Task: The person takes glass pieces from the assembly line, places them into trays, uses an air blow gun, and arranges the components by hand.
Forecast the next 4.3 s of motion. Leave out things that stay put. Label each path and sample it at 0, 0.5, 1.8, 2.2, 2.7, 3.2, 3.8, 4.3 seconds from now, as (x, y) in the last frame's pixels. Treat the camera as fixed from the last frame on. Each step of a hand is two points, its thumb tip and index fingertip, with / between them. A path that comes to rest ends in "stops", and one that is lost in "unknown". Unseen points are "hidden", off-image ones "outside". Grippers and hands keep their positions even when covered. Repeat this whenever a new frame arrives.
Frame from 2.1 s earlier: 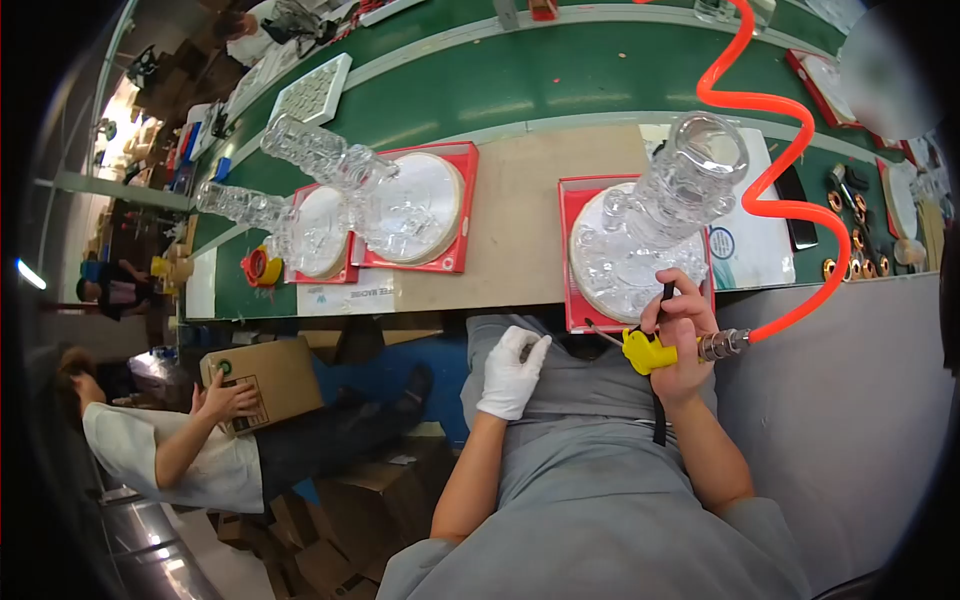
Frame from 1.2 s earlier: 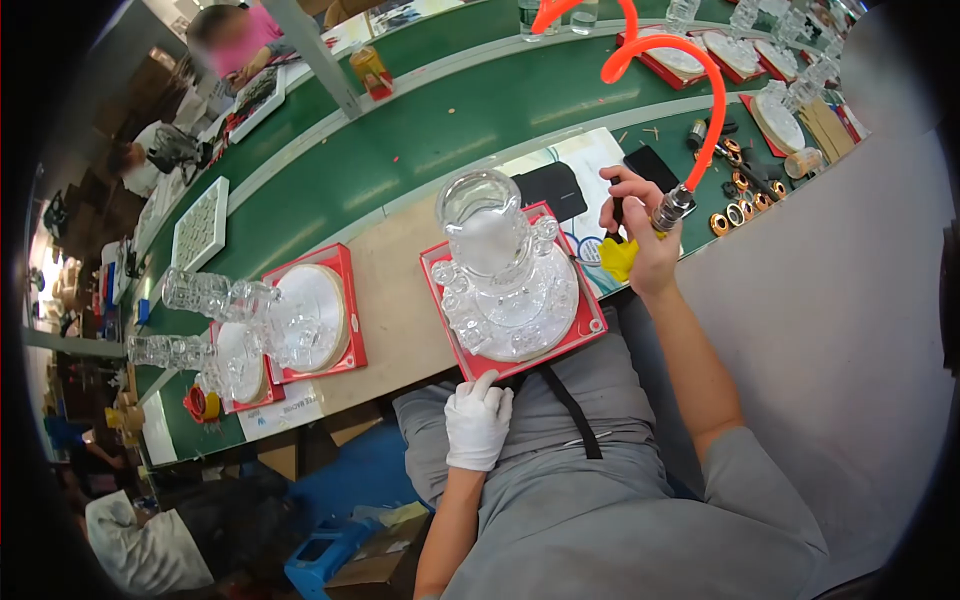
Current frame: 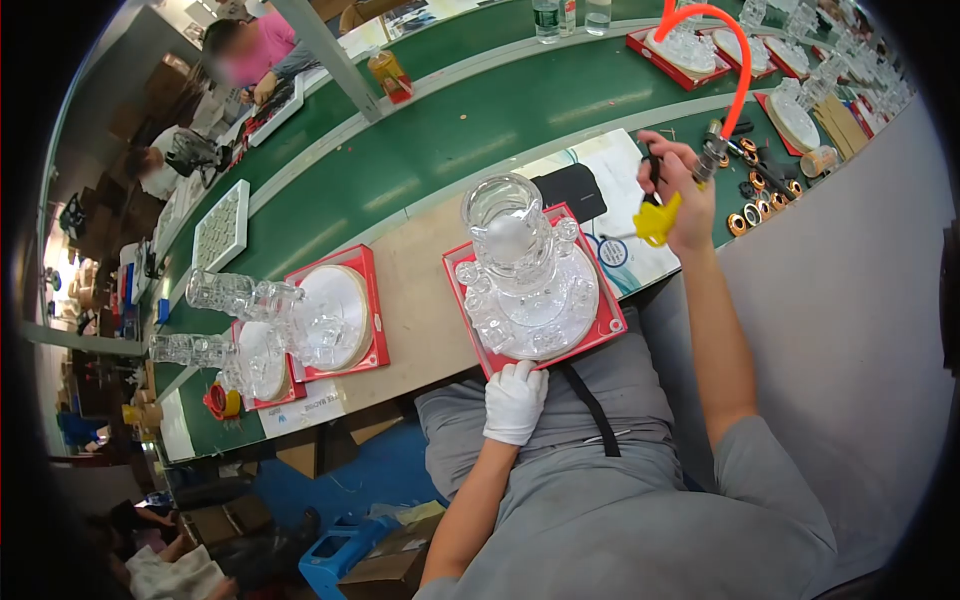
yellow air blow gun with orange coiled hose: (658, 219) (673, 293) (660, 356) (596, 372) (590, 378) (602, 369) (674, 353) (657, 369)
red tray with white disc and tall glass piece: (533, 294) (475, 280) (362, 303) stops
left hand: (545, 374)/(538, 376) (480, 350)/(473, 357) (378, 377)/(375, 374) (492, 393)/(513, 365) (533, 409)/(539, 360) (529, 403)/(544, 358) (420, 386)/(482, 335) (428, 381)/(491, 329)
right hand: (670, 156)/(657, 149) (673, 241)/(664, 233) (640, 322)/(635, 316) (557, 376)/(550, 367) (551, 378)/(554, 355) (566, 365)/(569, 351) (655, 345)/(655, 342) (641, 364)/(650, 323)

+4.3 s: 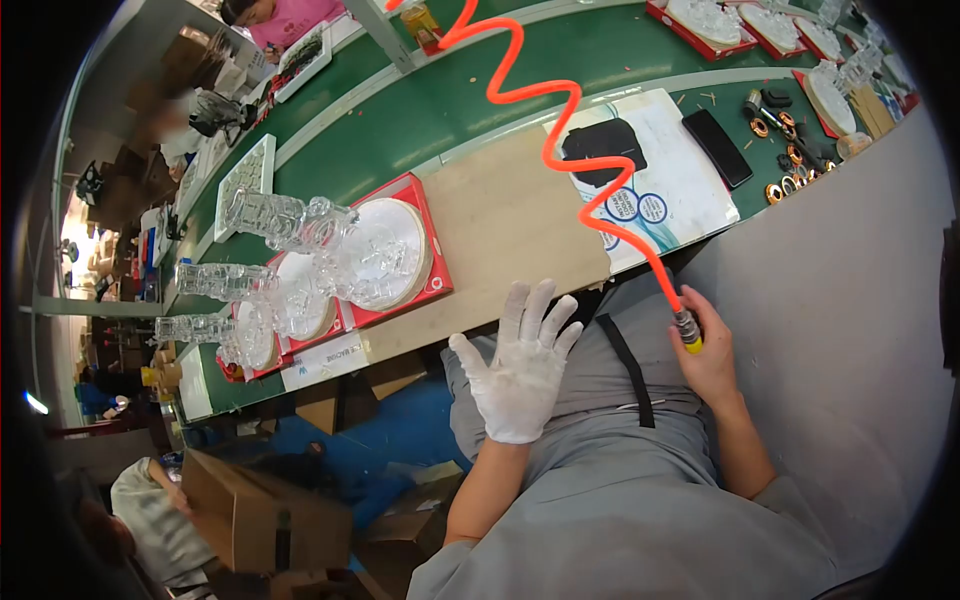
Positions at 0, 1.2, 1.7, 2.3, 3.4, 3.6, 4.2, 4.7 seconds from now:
yellow air blow gun with orange coiled hose: (691, 340) (494, 326) (498, 323) (502, 326) (528, 325) stops
left hand: (446, 337)/(519, 283) (480, 268)/(479, 271) (481, 275)/(476, 275) (494, 280)/(488, 281) (525, 290)/(510, 289) stops
right hand: (674, 333)/(687, 289) (588, 363)/(611, 361) (601, 363)/(617, 352) (589, 370)/(601, 342) (586, 366)/(599, 346) (592, 366)/(606, 345) (586, 365)/(598, 347) (591, 363)/(613, 347)

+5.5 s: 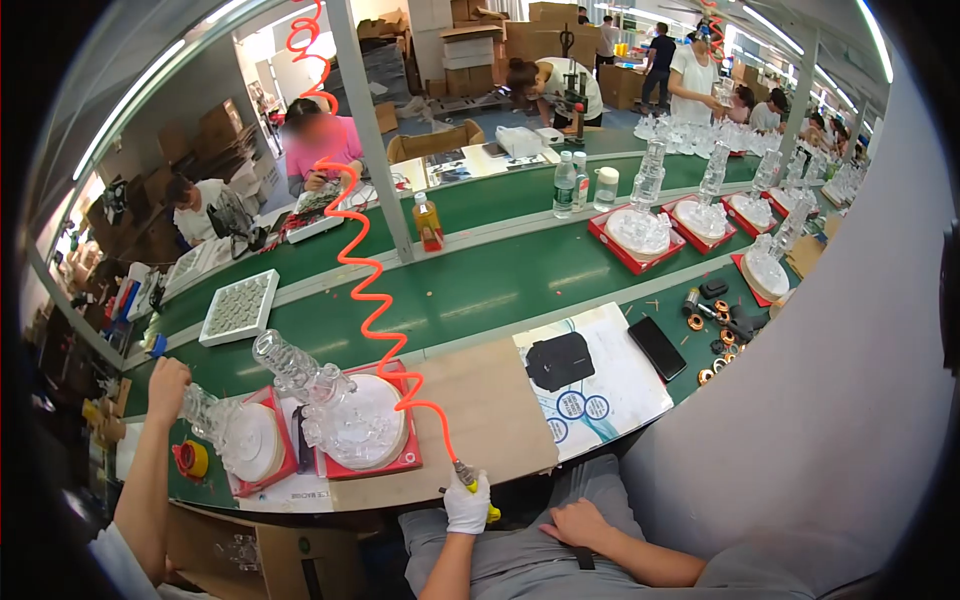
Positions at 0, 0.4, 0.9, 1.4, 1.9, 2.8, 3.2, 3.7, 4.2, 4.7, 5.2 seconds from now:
yellow air blow gun with orange coiled hose: (483, 504) (484, 504) (484, 505) (483, 503) (483, 501) (467, 464) stops
left hand: (481, 475)/(469, 473) (478, 475)/(468, 472) (481, 475)/(469, 474) (477, 475)/(468, 471) (479, 471)/(470, 470) (451, 426)/(441, 427) (460, 422)/(448, 424) stops
right hand: (540, 532)/(559, 521) (538, 533)/(554, 520) (552, 512)/(568, 503) (548, 525)/(555, 517) (551, 516)/(558, 512) (563, 526)/(573, 519) (559, 520)/(567, 516) (547, 526)/(548, 517) (545, 527)/(554, 521) (545, 520)/(556, 517) (546, 517)/(556, 512)

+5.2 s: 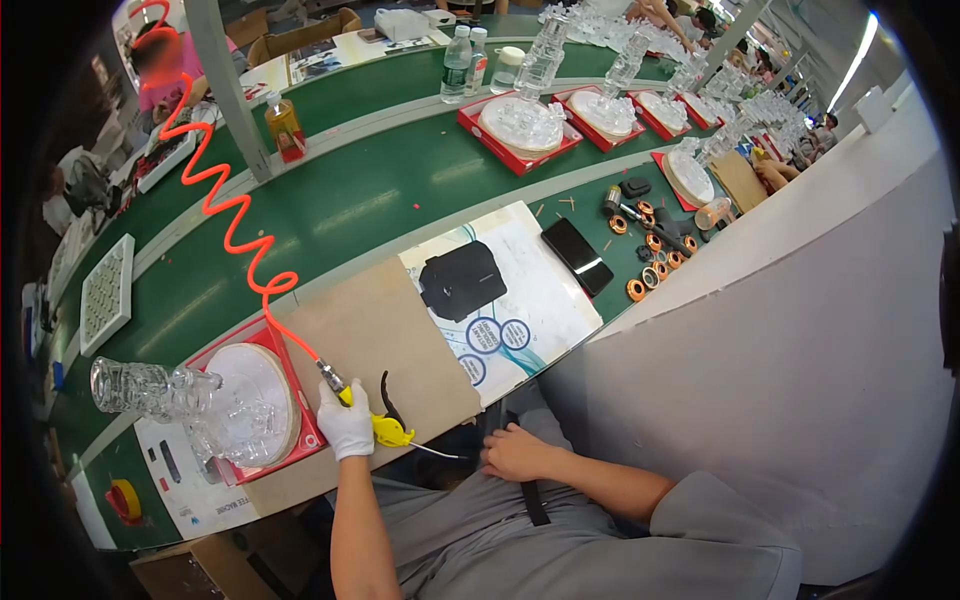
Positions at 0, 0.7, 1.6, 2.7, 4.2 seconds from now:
right hand: (485, 473)/(495, 463) (484, 473)/(493, 464) (493, 480)/(502, 470) (485, 467)/(489, 456) (800, 571)/(821, 562)

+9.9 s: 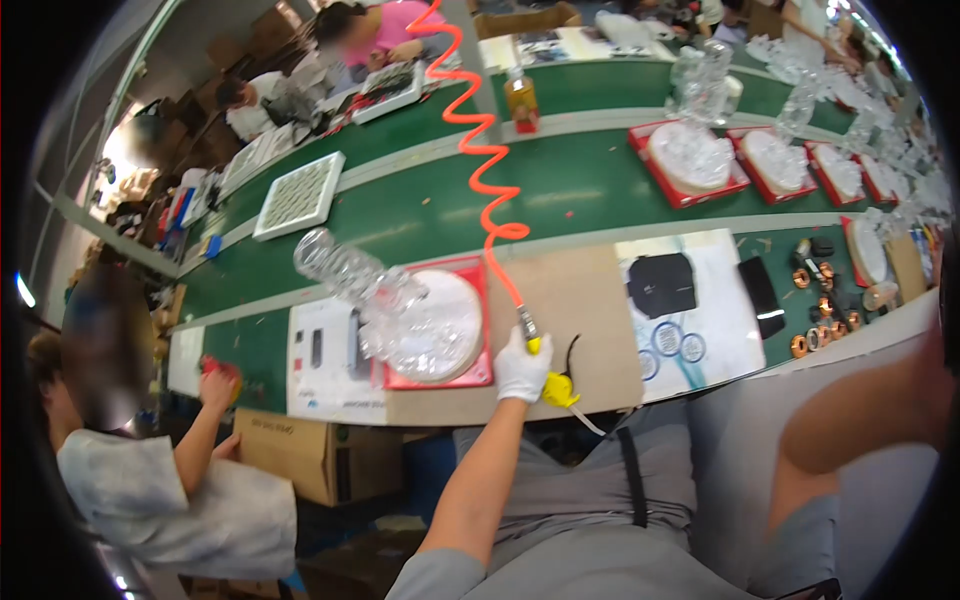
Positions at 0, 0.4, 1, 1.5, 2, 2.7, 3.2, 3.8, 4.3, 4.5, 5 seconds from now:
left hand: (546, 338)/(527, 340) (546, 336)/(529, 338) (549, 337)/(532, 337) (555, 339)/(539, 338) (562, 337)/(546, 335) (568, 332)/(552, 329) (570, 334)/(553, 331) (560, 339)/(543, 334) (556, 342)/(540, 339) stops

